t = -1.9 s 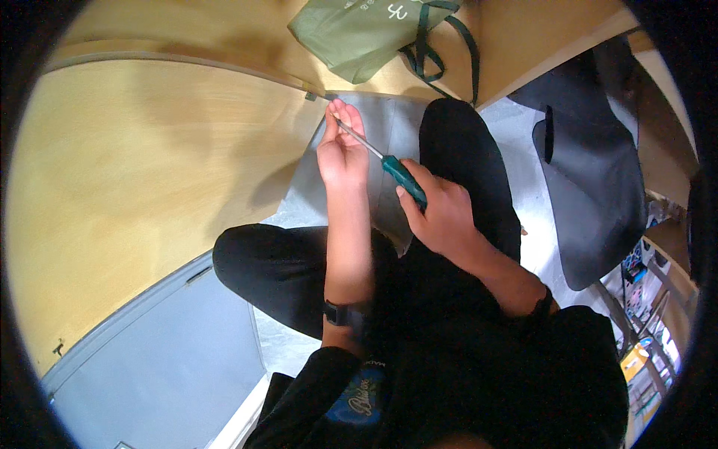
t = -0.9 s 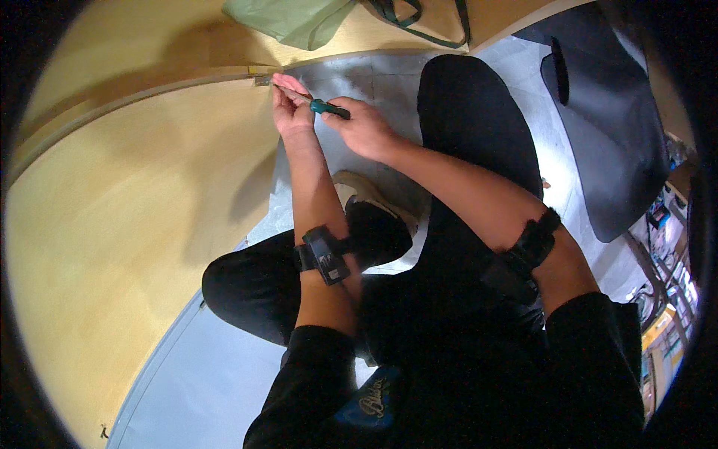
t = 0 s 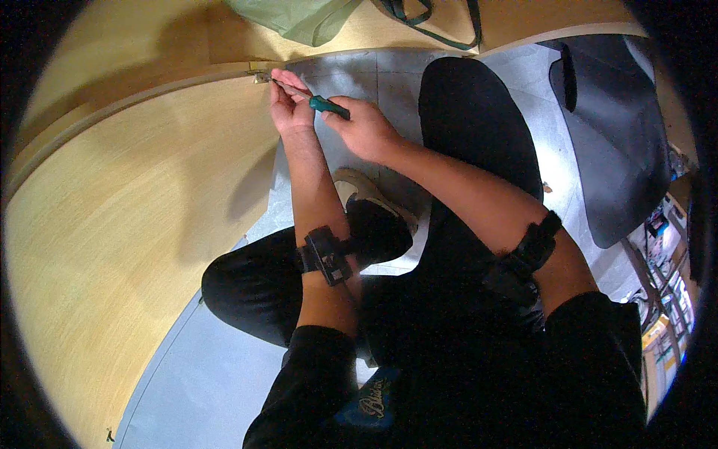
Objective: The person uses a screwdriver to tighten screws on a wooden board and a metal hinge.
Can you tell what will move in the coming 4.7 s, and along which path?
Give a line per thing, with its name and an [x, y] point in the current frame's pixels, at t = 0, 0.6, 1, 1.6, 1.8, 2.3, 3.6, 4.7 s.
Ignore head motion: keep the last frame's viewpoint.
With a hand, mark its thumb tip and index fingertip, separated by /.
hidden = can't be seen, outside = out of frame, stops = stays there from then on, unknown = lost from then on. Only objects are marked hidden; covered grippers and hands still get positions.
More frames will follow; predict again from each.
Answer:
green-handled screwdriver: [315, 102] [310, 97] [310, 96] [312, 99] [317, 98] [305, 110] stops
left hand: [269, 84]/[272, 72] [279, 84]/[295, 76] [299, 84]/[306, 76] [309, 93]/[311, 84] [314, 91]/[314, 84] [300, 90]/[315, 89] [305, 98]/[310, 94] [301, 99]/[310, 97]
right hand: [326, 112]/[327, 109] [326, 106]/[340, 105] [328, 100]/[335, 100] [329, 105]/[347, 105] [330, 97]/[338, 113] [319, 107]/[327, 113] [322, 106]/[322, 115] [319, 122]/[329, 120]

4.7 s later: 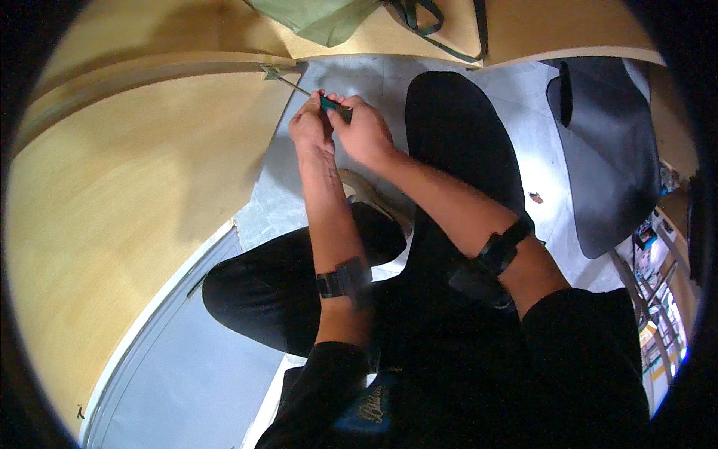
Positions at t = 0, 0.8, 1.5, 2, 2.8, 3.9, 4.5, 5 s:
green-handled screwdriver: [321, 101] [320, 102] [325, 103] [322, 105] [315, 107] [309, 111] [309, 114] [308, 119]
left hand: [317, 94]/[326, 93] [312, 96]/[325, 93] [312, 96]/[324, 99] [318, 94]/[327, 94] [286, 83]/[288, 72] [280, 81]/[287, 70] [285, 86]/[297, 81] [292, 88]/[295, 91]
right hand: [333, 117]/[342, 117] [331, 115]/[336, 115] [328, 113]/[333, 118] [333, 109]/[343, 110] [333, 114]/[337, 126] [316, 122]/[315, 128] [315, 124]/[321, 133] [321, 128]/[337, 122]

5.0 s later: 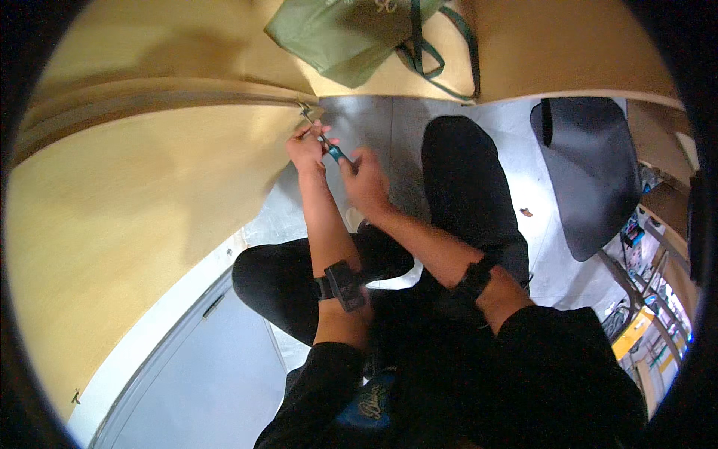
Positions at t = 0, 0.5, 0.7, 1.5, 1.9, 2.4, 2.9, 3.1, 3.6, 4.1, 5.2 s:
green-handled screwdriver: [332, 149] [375, 194] [459, 312] hidden hidden hidden hidden hidden hidden hidden [657, 313]
left hand: [318, 120]/[319, 123] [358, 164]/[358, 167] [420, 259]/[420, 256] unknown
right hand: [345, 158]/[358, 153] [372, 201]/[367, 197] [436, 330]/[445, 335] unknown

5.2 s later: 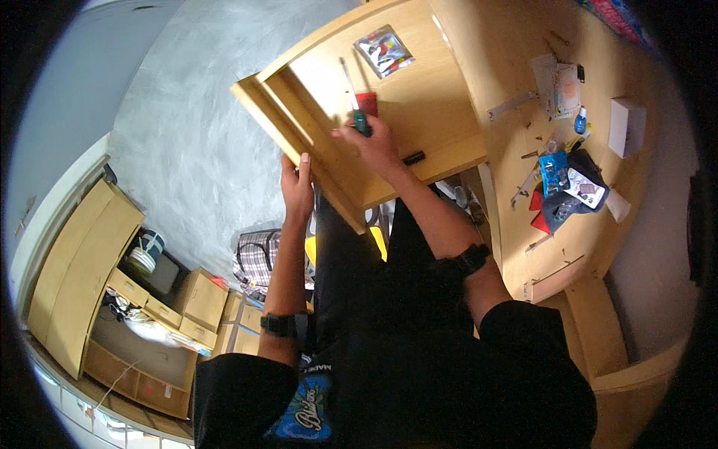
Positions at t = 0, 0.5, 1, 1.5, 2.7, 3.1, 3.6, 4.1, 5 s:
green-handled screwdriver: [357, 110] [329, 104] [323, 104] [331, 107] [375, 144] [361, 142] [350, 158] [478, 199] [388, 141]
silver metal drawer handle: [512, 106] [512, 106] [512, 106] [512, 106] [512, 106] [512, 106] [512, 106] [512, 106] [274, 166]
left hand: [303, 154]/[303, 147] [313, 155]/[308, 146] [314, 156]/[305, 144] [319, 154]/[308, 143] [335, 178]/[317, 163] [330, 177]/[329, 171] [330, 178]/[319, 165] [506, 122]/[505, 98] [263, 160]/[283, 163]
right hand: [351, 126]/[352, 124] [318, 119]/[320, 118] [316, 121]/[319, 120] [314, 122]/[322, 129] [359, 157]/[362, 157] [349, 156]/[352, 154] [346, 167]/[344, 160] [462, 183]/[462, 179] [388, 149]/[398, 149]

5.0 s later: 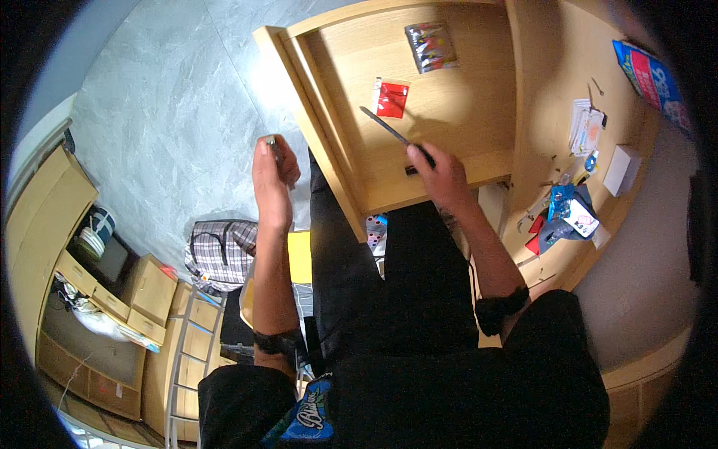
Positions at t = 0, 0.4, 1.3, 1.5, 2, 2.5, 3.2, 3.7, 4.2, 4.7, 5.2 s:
green-handled screwdriver: [408, 145] [394, 112] [392, 108] [394, 98] [409, 86] [421, 79] [420, 80] [415, 80] [417, 79] [414, 86] [406, 77]
silver metal drawer handle: [275, 152] hidden hidden hidden [316, 146] [324, 146] [323, 144] [323, 150] [323, 155] stops
left hand: [263, 142]/[286, 149] [291, 120]/[308, 110] [298, 113]/[306, 109] [301, 112]/[311, 108] [301, 107]/[315, 113] [312, 106]/[319, 108] [309, 103]/[316, 106] [311, 105]/[314, 109] [314, 108]/[313, 113] [310, 110]/[310, 113] [308, 109]/[308, 113]
right hand: [409, 154]/[415, 154] [401, 113]/[407, 110] [394, 112]/[398, 106] [410, 101]/[410, 84] [436, 89]/[427, 63] [443, 79]/[438, 62] [441, 79]/[436, 61] [441, 75]/[433, 56] [450, 51]/[443, 57] [445, 69]/[441, 78] [456, 61]/[445, 52]

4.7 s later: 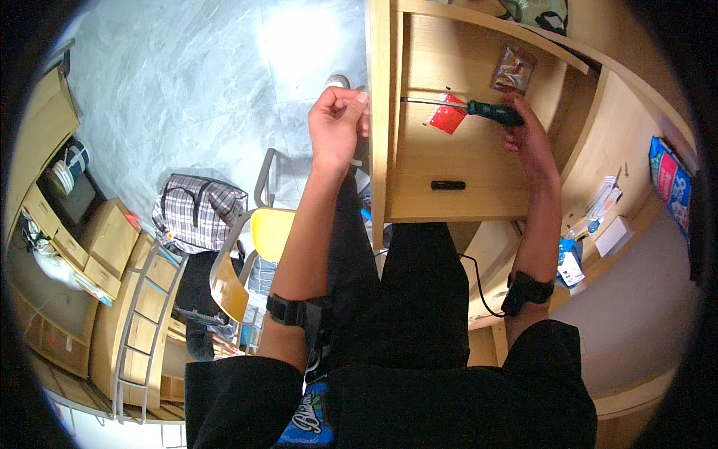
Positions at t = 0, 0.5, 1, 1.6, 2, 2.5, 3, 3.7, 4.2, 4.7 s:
green-handled screwdriver: [469, 107] [469, 97] [474, 101] [472, 102] [473, 101] [472, 104] [473, 104] [478, 104] [475, 105] [507, 78]
silver metal drawer handle: [358, 152] [357, 153] [360, 152] [359, 152] [360, 151] [358, 139] [360, 135] [362, 136] [361, 136] hidden
right hand: [508, 104]/[496, 108] [524, 104]/[515, 90] [532, 94]/[511, 81] [532, 97]/[516, 83] [522, 93]/[514, 82] [516, 98]/[504, 98] [514, 103]/[505, 103] [527, 98]/[513, 100] [513, 108]/[506, 108] [558, 110]/[545, 96]

